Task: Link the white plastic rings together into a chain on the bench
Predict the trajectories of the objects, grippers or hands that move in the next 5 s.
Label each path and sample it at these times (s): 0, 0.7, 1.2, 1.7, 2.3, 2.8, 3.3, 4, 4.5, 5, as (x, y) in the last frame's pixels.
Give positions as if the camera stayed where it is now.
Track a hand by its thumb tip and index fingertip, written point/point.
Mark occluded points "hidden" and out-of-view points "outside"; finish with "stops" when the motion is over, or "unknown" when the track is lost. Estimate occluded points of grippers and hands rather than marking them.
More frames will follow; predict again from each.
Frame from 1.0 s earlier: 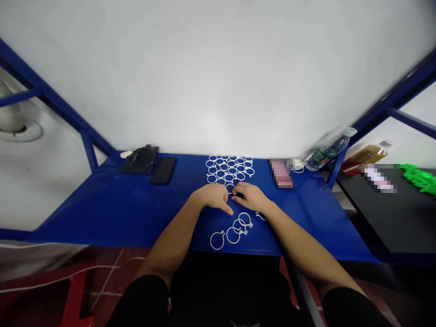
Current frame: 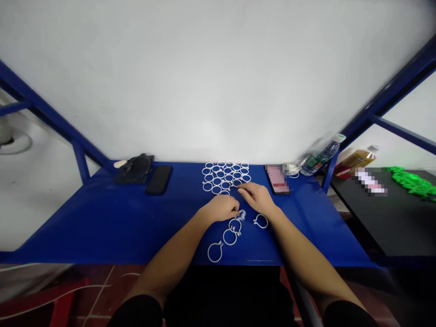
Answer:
white plastic ring: (241, 215) (238, 206) (232, 189) (240, 185) (236, 191) stops
white plastic ring: (230, 237) (230, 237) (230, 237) (230, 237) (229, 238) (229, 226) (235, 212) (240, 195) (240, 196) (236, 196)
white plastic ring: (262, 221) (262, 221) (262, 221) (262, 221) (262, 221) (262, 221) (250, 212) (245, 193) (245, 193) (240, 196)
left hand: (238, 214)/(235, 214) (236, 202)/(237, 205) (226, 185)/(227, 186) (232, 229)/(227, 215) (226, 237)/(231, 223) (233, 222)/(234, 219) (233, 209)/(235, 209) (234, 189)/(239, 187) (238, 192)/(241, 191) (236, 192)/(238, 192)
right hand: (240, 189)/(236, 188) (241, 189)/(237, 187) (237, 193)/(233, 190) (246, 185)/(245, 187) (242, 193)/(241, 191) (256, 205)/(256, 199) (252, 201)/(254, 199) (246, 189)/(248, 191) (245, 191)/(245, 193) (240, 193)/(238, 194)

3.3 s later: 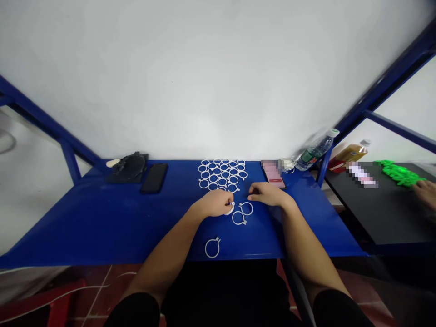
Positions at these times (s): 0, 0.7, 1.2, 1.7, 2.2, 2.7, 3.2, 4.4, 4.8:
white plastic ring: (230, 208) (234, 191) (235, 191) (232, 191) (232, 192) (233, 195) (221, 186) (186, 181) (188, 175)
white plastic ring: (247, 208) (242, 189) (241, 190) (237, 193) (238, 195) (247, 185) (243, 185) stops
left hand: (230, 205)/(232, 205) (230, 186)/(236, 183) (234, 188)/(237, 187) (232, 188)/(234, 188) (234, 190)/(236, 190) (233, 192)/(238, 189) (221, 185)/(224, 182) (191, 176)/(188, 175) (193, 170)/(192, 166)
right hand: (248, 197)/(250, 195) (243, 185)/(245, 187) (241, 187)/(241, 189) (237, 190)/(235, 190) (237, 190)/(236, 193) (251, 178)/(254, 182) (245, 189)/(243, 184) (235, 204)/(233, 199) (233, 199)/(231, 195)

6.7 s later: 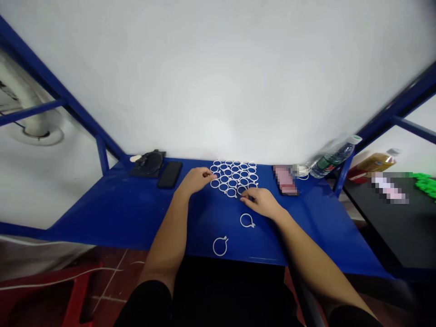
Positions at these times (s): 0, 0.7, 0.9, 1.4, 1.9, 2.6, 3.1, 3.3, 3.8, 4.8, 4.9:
white plastic ring: (247, 221) (246, 219) (243, 214) (242, 213) (242, 213) (242, 213) (242, 213) (242, 213) (242, 213) (244, 190) (249, 188)
white plastic ring: (220, 246) (222, 245) (230, 220) (236, 199) (213, 175) (207, 173) (208, 176) (205, 178) (204, 186) stops
left hand: (216, 177)/(213, 178) (223, 240)/(228, 223) (227, 215)/(231, 214) (233, 193)/(240, 191) (210, 170)/(211, 168) (205, 168)/(199, 168) (206, 169)/(199, 169) (207, 173)/(202, 172) (209, 171)/(208, 172) (242, 197)/(248, 191) (241, 194)/(244, 181)
right hand: (242, 199)/(241, 198) (242, 219)/(247, 211) (243, 211)/(246, 210) (242, 200)/(240, 198) (241, 200)/(238, 199) (241, 199)/(239, 199) (241, 199)/(239, 199) (241, 200)/(238, 198) (240, 208)/(240, 207) (247, 191)/(247, 193) (253, 185)/(253, 188)

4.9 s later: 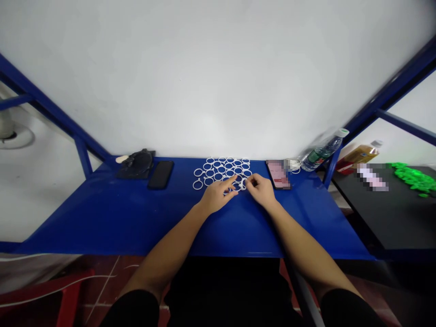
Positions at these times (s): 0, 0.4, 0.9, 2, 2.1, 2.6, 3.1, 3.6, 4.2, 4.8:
white plastic ring: (243, 184) (258, 179) (256, 166) hidden hidden (255, 168) stops
white plastic ring: (198, 173) hidden hidden (198, 172) (197, 172) (193, 165) stops
white plastic ring: (247, 183) (247, 183) hidden (239, 188) (239, 188) (238, 188) (239, 189) (235, 188) (239, 188) (240, 194)
left hand: (236, 191)/(238, 177) (222, 181)/(211, 165) (223, 189)/(212, 170) (232, 188)/(223, 170) (230, 187)/(221, 170) (216, 175)/(210, 167) (241, 196)/(243, 185) (242, 191)/(241, 180) (241, 191)/(244, 180) (243, 193)/(238, 196)
right hand: (247, 181)/(248, 184) (261, 176)/(264, 180) (237, 186)/(240, 172) (236, 172)/(243, 166) (236, 171)/(242, 165) (241, 178)/(240, 171) (244, 193)/(240, 192) (242, 189)/(239, 188) (244, 189)/(243, 189) (249, 183)/(244, 182)

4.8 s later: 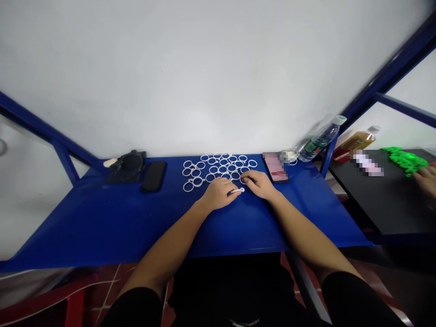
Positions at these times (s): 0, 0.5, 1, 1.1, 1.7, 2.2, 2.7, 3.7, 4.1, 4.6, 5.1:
white plastic ring: (237, 191) (238, 205) (238, 205) (238, 205) (238, 205) (238, 205) (238, 205) (238, 206) (237, 215) stops
white plastic ring: (244, 179) (244, 179) (242, 176) (241, 176) (236, 181) (238, 180) (238, 185) (239, 197) (237, 203) stops
white plastic ring: hidden hidden hidden hidden hidden (246, 170) (246, 170) (245, 171) (244, 175) (237, 185) (239, 200)
left hand: (241, 190)/(236, 193) (242, 195)/(240, 192) (238, 196)/(241, 180) (237, 195)/(239, 174) (237, 186)/(235, 177) (238, 187)/(237, 187) (239, 191)/(240, 191) (241, 202)/(241, 201) (245, 208)/(240, 205) (237, 189)/(238, 182) (242, 199)/(240, 195)
right hand: (246, 179)/(240, 179) (250, 176)/(242, 174) (246, 179)/(243, 178) (244, 180)/(242, 179) (243, 180)/(236, 177) (242, 182)/(236, 183) (245, 184)/(241, 189) (245, 174)/(241, 174) (246, 177)/(240, 176) (244, 184)/(242, 190) (249, 171)/(247, 163)

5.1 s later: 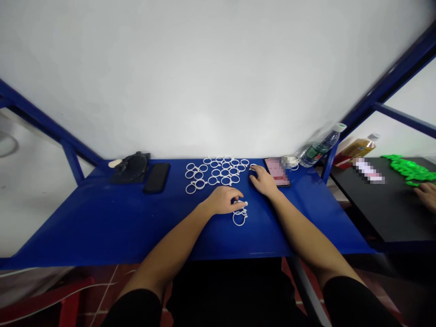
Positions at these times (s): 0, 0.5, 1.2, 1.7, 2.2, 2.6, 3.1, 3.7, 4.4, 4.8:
white plastic ring: (253, 167) (248, 176) (244, 178) (243, 178) (244, 181) (244, 199) stops
white plastic ring: (241, 203) (238, 206) (240, 211) (236, 212) stops
left hand: (244, 203)/(242, 199) (242, 201)/(242, 199) (241, 207)/(242, 208) (238, 207)/(241, 210) (240, 195)/(240, 195) (231, 189)/(235, 184) (231, 188)/(234, 187) (231, 184)/(237, 182) (230, 186)/(236, 186) (231, 190)/(237, 187)
right hand: (251, 176)/(249, 167) (247, 176)/(243, 175) (247, 182)/(242, 183) (248, 182)/(240, 182) (250, 181)/(243, 179) (243, 188)/(238, 188) (238, 192)/(233, 186) (245, 185)/(242, 184) stops

